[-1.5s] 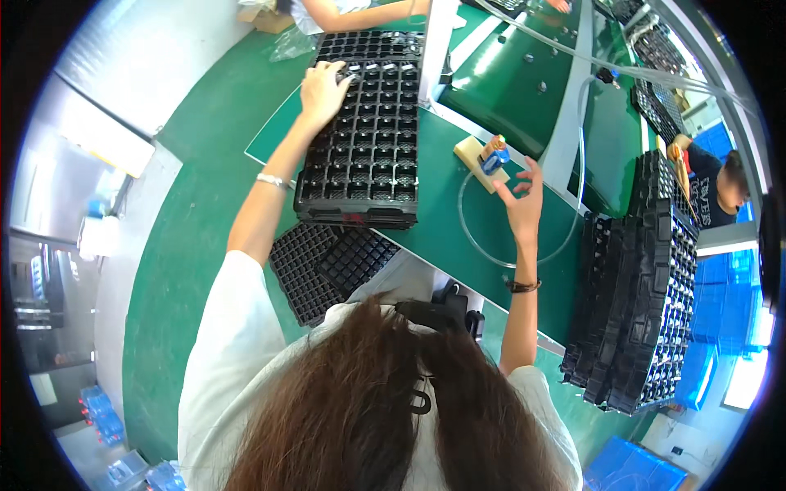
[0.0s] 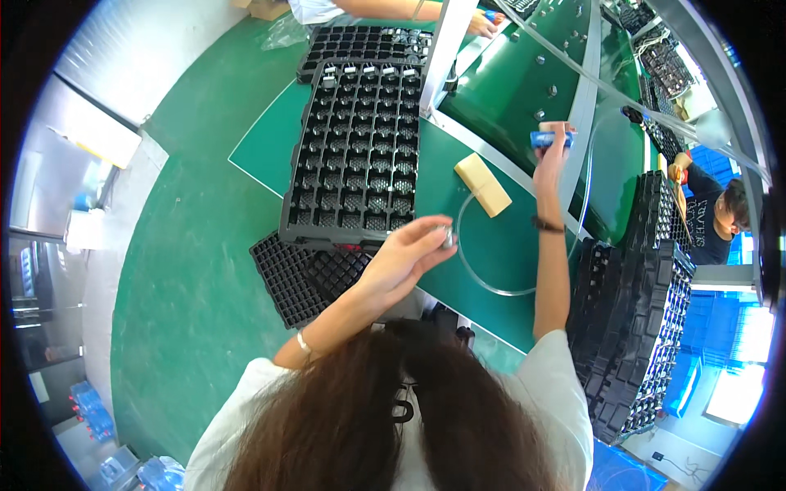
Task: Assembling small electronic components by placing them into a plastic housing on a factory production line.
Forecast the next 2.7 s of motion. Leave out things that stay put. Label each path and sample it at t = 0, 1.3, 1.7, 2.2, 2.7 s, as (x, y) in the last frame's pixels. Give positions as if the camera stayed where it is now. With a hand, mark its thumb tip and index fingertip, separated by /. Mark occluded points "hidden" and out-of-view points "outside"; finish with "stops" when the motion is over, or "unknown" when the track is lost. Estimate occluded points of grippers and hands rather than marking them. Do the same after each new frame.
blue pneumatic hand tool with hose: (551, 139) (511, 182) (506, 181) (506, 179) (537, 117)
small silver component: (329, 81) (324, 91) (329, 76) (344, 70) (415, 241)
left hand: (439, 232)/(450, 223) (337, 86)/(334, 68) (330, 80)/(331, 67) (334, 65)/(338, 61) (417, 253)/(426, 234)
right hand: (560, 126)/(552, 127) (502, 172)/(510, 172) (487, 186)/(509, 169) (491, 188)/(513, 170) (529, 106)/(535, 108)

